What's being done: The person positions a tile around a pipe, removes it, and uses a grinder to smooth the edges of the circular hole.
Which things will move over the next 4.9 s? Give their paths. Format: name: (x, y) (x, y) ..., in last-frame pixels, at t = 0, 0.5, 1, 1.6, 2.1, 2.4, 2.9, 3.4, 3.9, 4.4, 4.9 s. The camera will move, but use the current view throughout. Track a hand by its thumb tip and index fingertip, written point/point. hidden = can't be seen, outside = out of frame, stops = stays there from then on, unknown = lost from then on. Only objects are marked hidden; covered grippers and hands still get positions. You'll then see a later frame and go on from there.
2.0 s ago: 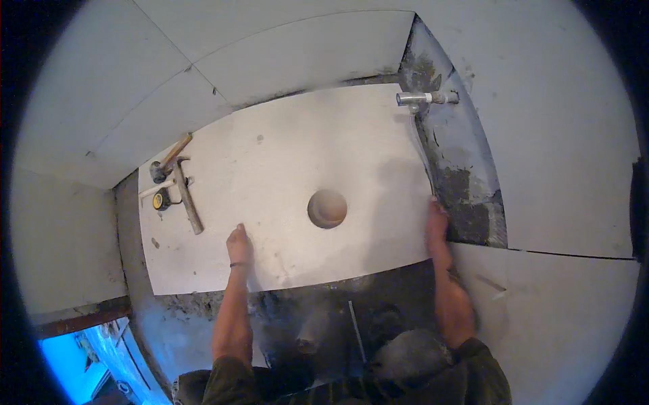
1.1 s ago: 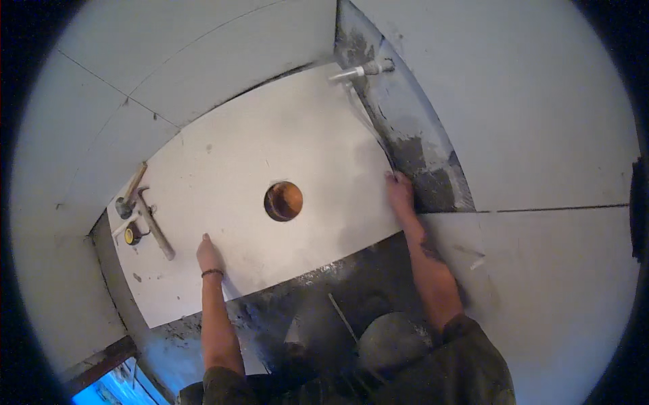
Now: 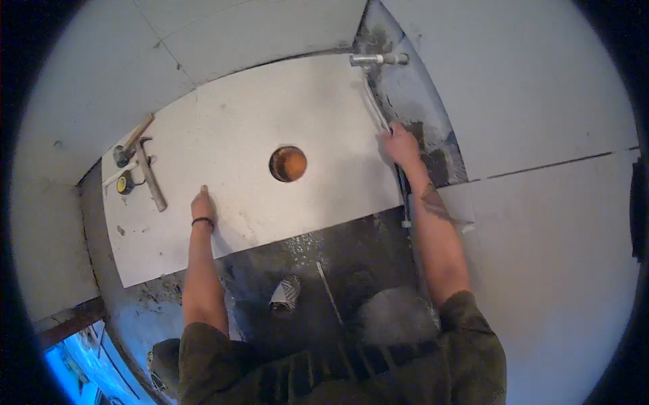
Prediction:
white tile with a round hole: (287, 141) (271, 142) (291, 144) (277, 144) (280, 143) (283, 139) (287, 137) (279, 142) (291, 143) (285, 144) (285, 143)
braided metal water hose: (393, 147) (352, 161) (354, 153) stops
left hand: (205, 186)/(208, 196) (194, 188)/(197, 197) (204, 188)/(209, 201) (194, 196)/(195, 198) (200, 195)/(206, 208) (202, 192)/(203, 193) (204, 189)/(208, 196) (208, 193)/(212, 205) (212, 203)/(212, 209) (218, 200)/(211, 207) (221, 212)/(208, 215)
right hand: (385, 134)/(392, 127) (349, 155)/(348, 150) (382, 207)/(380, 206) (372, 204)/(376, 195) (376, 198)/(378, 190) (382, 195)/(383, 188) (384, 199)/(391, 188) (390, 194)/(388, 191) stops

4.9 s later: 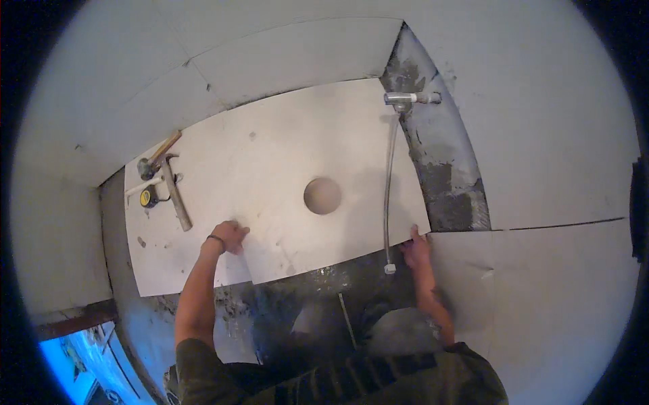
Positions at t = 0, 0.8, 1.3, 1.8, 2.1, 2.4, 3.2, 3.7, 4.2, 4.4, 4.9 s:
white tile with a round hole: (318, 171) (313, 172) (314, 172) (319, 167) (312, 167) (318, 167) (312, 167) (311, 168) (305, 177) stops
left hand: (249, 235)/(236, 236) (243, 228)/(232, 236) (246, 222)/(238, 232) (266, 265)/(266, 281) (280, 275)/(286, 287) (276, 264)/(282, 269) (274, 264)/(283, 269) (274, 263)/(282, 266) (207, 160)/(201, 171) (130, 234)/(124, 225) outside
right hand: (415, 227)/(411, 224) (412, 226)/(408, 224) (417, 224)/(412, 220) (431, 222)/(423, 218) (418, 223)/(410, 219) (417, 226)/(412, 222) (417, 225)/(413, 219) (416, 223)/(410, 221) (415, 248)/(409, 251) (419, 280)/(414, 286) (458, 371)/(455, 369)

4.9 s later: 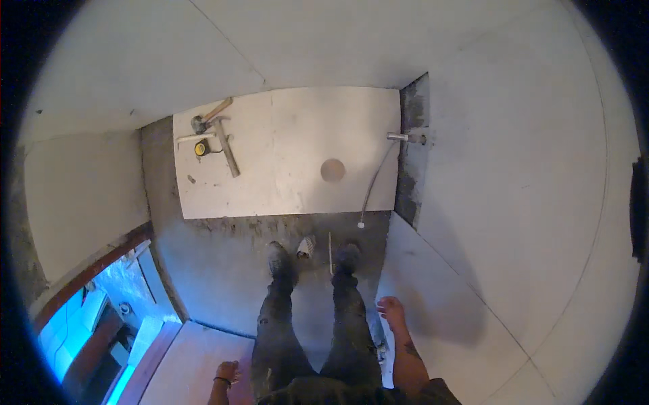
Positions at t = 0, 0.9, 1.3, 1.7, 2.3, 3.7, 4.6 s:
left hand: (239, 367)/(236, 361) (264, 363)/(263, 362) (277, 358)/(278, 357) (267, 358)/(268, 357) (271, 362)/(272, 362) (257, 387)/(255, 381) outside/(247, 403)
right hand: (382, 301)/(381, 300) (394, 283)/(393, 283) (401, 267)/(400, 262) (388, 282)/(388, 278) (394, 281)/(393, 277) (386, 281)/(389, 275) (231, 288)/(232, 281)

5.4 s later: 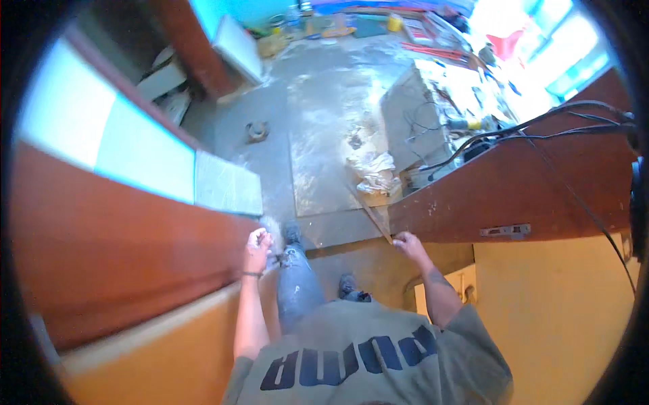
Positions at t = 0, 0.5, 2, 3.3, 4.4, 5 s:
left hand: (264, 238)/(262, 232) (283, 119)/(282, 121) (223, 52)/(221, 57) (356, 13)/(362, 17) (413, 99)/(414, 106) (406, 118)/(406, 121)
right hand: (391, 243)/(395, 240) (334, 310)/(334, 313) (331, 133)/(336, 132) (283, 68)/(282, 75) (308, 45)/(308, 46) (302, 60)/(299, 65)

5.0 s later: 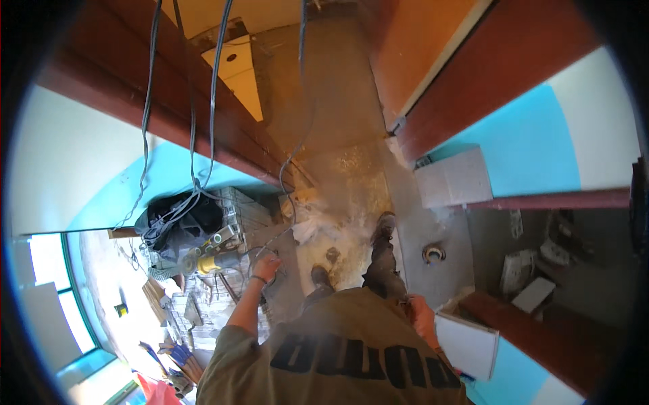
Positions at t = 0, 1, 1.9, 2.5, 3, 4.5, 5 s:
left hand: (278, 263)/(277, 261) (340, 226)/(335, 217) (329, 162)/(325, 162) (309, 118)/(306, 118) (244, 77)/(244, 83) (242, 84)/(242, 88) (242, 86)/(241, 91)
right hand: (408, 306)/(410, 299) (440, 180)/(444, 182) (380, 64)/(380, 66) (360, 43)/(359, 45) outside (254, 43)/(257, 44) (254, 45)/(257, 44)

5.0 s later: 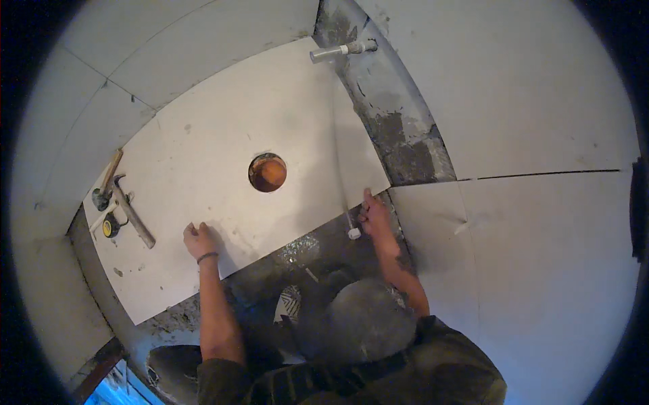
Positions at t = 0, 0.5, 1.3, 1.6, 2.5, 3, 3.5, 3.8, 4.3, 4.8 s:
white tile with a round hole: (265, 148) (250, 152) (256, 150) (268, 144) (243, 155) (250, 151) (248, 154) (262, 150) stops
left hand: (201, 223)/(191, 224) (207, 222)/(196, 223) (201, 236)/(194, 235) (211, 261)/(212, 269) (241, 258)/(263, 250) (242, 246)/(259, 243) (243, 246)/(261, 245) (259, 244)/(272, 242) (282, 247)/(262, 242) (283, 244)/(271, 245)
right hand: (368, 189)/(369, 199) (370, 185)/(366, 192) (373, 196)/(373, 205) (369, 126)/(373, 127) (276, 183)/(274, 179) (272, 194)/(278, 183) (265, 150)/(266, 142) (275, 143)/(273, 141) (270, 139)/(263, 123) (278, 146)/(272, 133)

